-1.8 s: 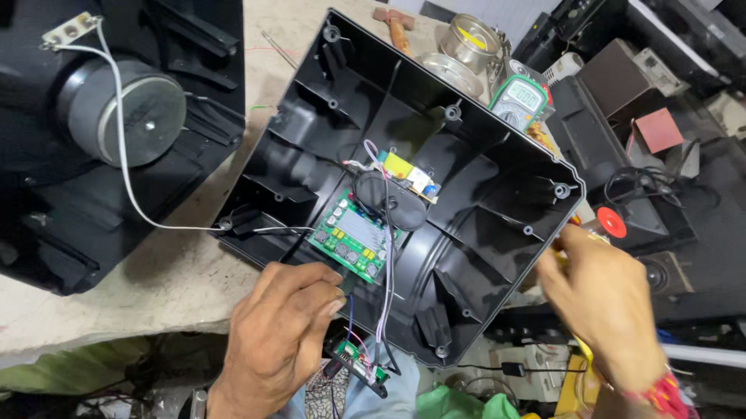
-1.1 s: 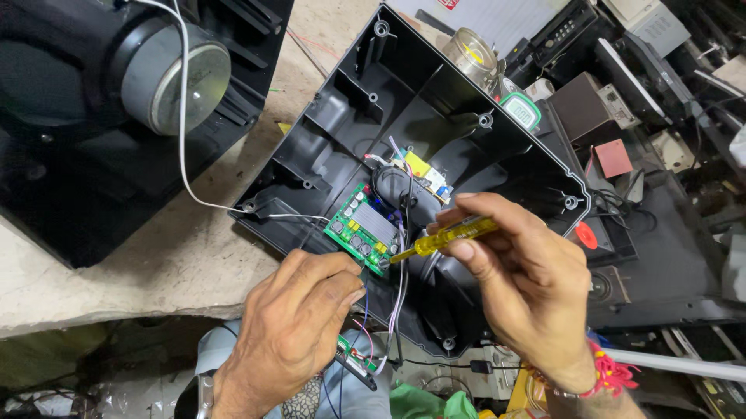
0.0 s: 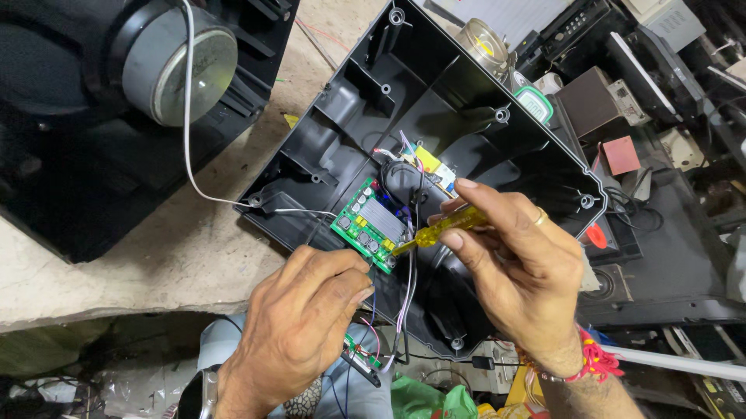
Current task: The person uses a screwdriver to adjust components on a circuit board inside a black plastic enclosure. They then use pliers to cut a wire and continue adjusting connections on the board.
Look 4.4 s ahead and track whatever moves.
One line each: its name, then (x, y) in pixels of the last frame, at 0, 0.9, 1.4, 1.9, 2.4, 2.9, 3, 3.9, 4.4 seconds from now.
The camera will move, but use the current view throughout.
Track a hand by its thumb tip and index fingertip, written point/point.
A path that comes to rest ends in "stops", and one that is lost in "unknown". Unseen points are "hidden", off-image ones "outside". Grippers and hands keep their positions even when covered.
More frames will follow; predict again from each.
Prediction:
yellow tester screwdriver: (441, 230) (436, 236) (427, 247) (430, 244) (426, 247) (433, 249) (433, 244) (431, 253) (431, 245)
right hand: (447, 233)/(463, 184) (421, 251)/(446, 181) (431, 255)/(441, 197) (427, 252)/(442, 196) (408, 268)/(434, 188) (417, 253)/(441, 197) (412, 265)/(444, 197) (408, 259)/(428, 200) (422, 258)/(427, 210)

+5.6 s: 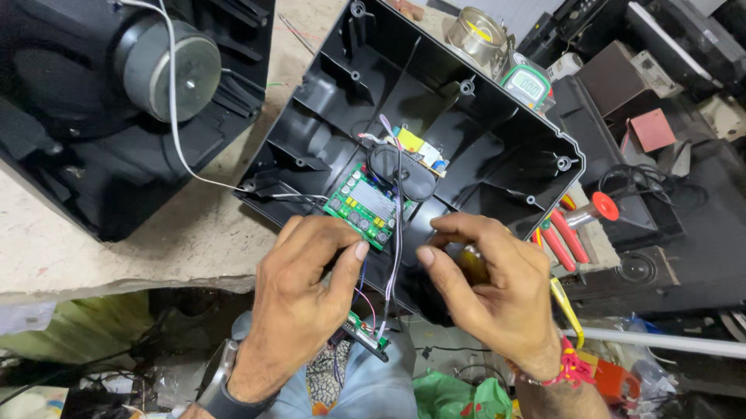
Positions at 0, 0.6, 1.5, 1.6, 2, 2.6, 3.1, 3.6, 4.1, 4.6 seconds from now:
yellow tester screwdriver: (471, 263) (481, 287) (512, 292) (512, 293) (514, 296) (520, 300) (533, 303) (532, 305) (518, 297) (514, 298)
left hand: (363, 249)/(355, 244) (379, 250)/(382, 239) (369, 243)/(365, 241) (370, 241)/(367, 240) (372, 249)/(371, 245) (371, 253)/(373, 242) (372, 247)/(373, 238) stops
right hand: (426, 251)/(442, 222) (434, 268)/(455, 250) (464, 268)/(483, 261) (463, 268)/(484, 260) (466, 273)/(486, 263) (467, 273)/(489, 267) (480, 275)/(502, 268) (475, 280)/(500, 270) (467, 274)/(487, 265) (462, 276)/(483, 260)

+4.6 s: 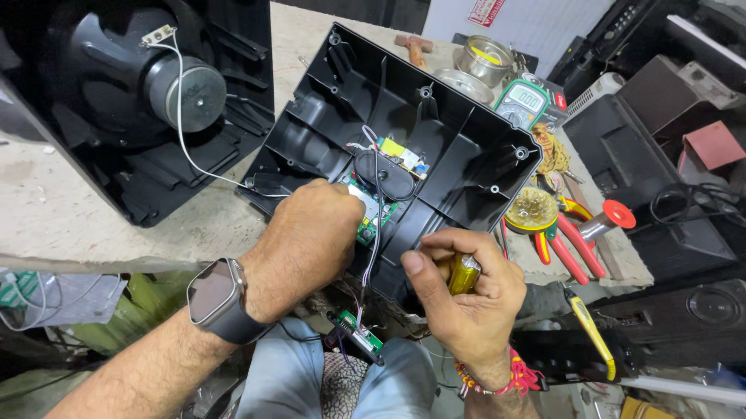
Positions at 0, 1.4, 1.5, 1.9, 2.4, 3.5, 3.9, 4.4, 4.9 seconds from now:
yellow tester screwdriver: (463, 277) (450, 204) (451, 208) (407, 221) (390, 212) (378, 210) (601, 254) (574, 276) (549, 276)
left hand: (342, 235)/(341, 229) (335, 228)/(333, 226) (337, 229)/(333, 228) (341, 234)/(335, 227) (340, 238)/(332, 232) (336, 254)/(330, 240) (343, 256)/(335, 245) (350, 248)/(343, 244) (351, 246)/(345, 246)
right hand: (411, 254)/(432, 241) (452, 165)/(477, 123) (451, 182)/(477, 131) (379, 228)/(391, 187) (362, 228)/(368, 182) (344, 222)/(361, 166) (543, 228)/(592, 202) (525, 260)/(565, 233) (508, 261)/(532, 230)

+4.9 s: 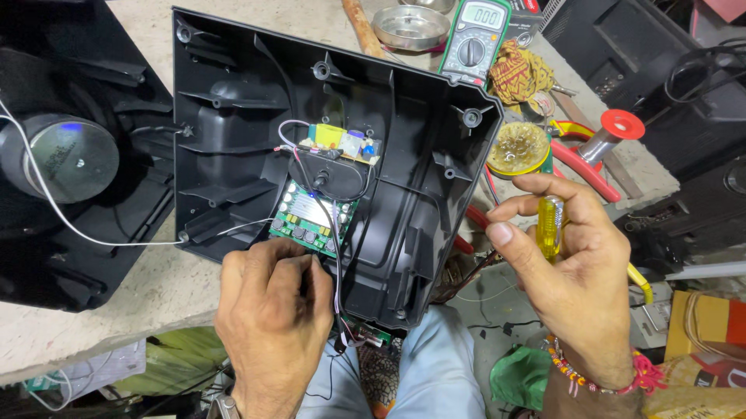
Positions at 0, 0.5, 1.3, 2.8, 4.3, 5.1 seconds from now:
yellow tester screwdriver: (549, 233) (554, 234) (543, 238) (320, 231) hidden hidden
left hand: (317, 262)/(309, 265) (321, 258)/(314, 263) (322, 261)/(316, 256) (317, 270)/(307, 249) (319, 279)/(308, 266) (320, 279)/(309, 261)
right hand: (497, 227)/(519, 183) (507, 232)/(524, 187) (595, 230)/(613, 196) (328, 248)/(318, 210) (278, 246)/(198, 203) (258, 272)/(189, 214)

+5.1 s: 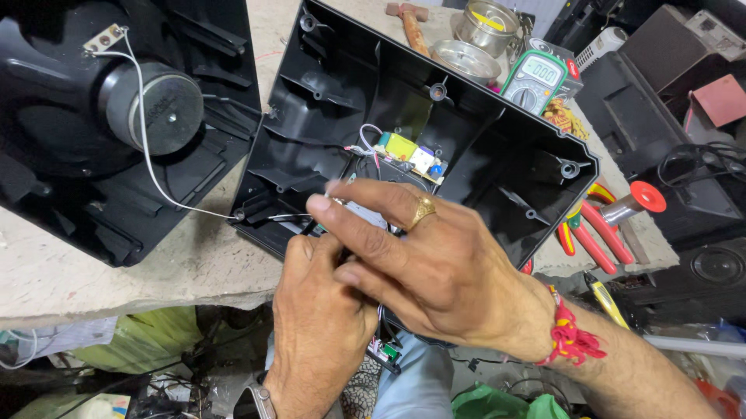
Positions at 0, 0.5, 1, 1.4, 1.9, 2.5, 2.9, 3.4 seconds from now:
right hand: (356, 273)/(334, 208) (348, 266)/(331, 208) (347, 263)/(322, 217) (354, 253)/(314, 219) (345, 259)/(325, 204) (369, 274)/(329, 232) (356, 269)/(324, 210) (352, 280)/(319, 221)

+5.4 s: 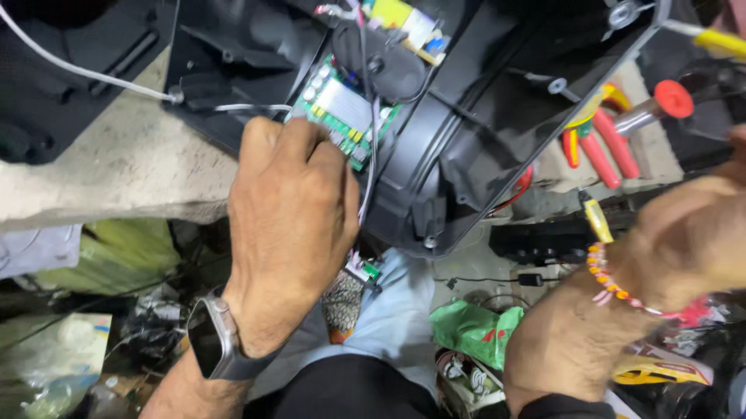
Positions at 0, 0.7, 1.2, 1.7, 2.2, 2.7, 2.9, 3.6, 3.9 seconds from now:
yellow tester screwdriver: hidden (596, 116) outside (385, 134) (447, 45) (375, 87) (370, 96) (326, 83) (311, 94)
left hand: (344, 172)/(337, 168) (349, 174)/(344, 155) (342, 165)/(338, 152) (334, 168)/(327, 153) (321, 178)/(314, 159) (322, 191)/(312, 168) (317, 192)/(310, 165) (316, 186)/(309, 158) (320, 185)/(310, 156)

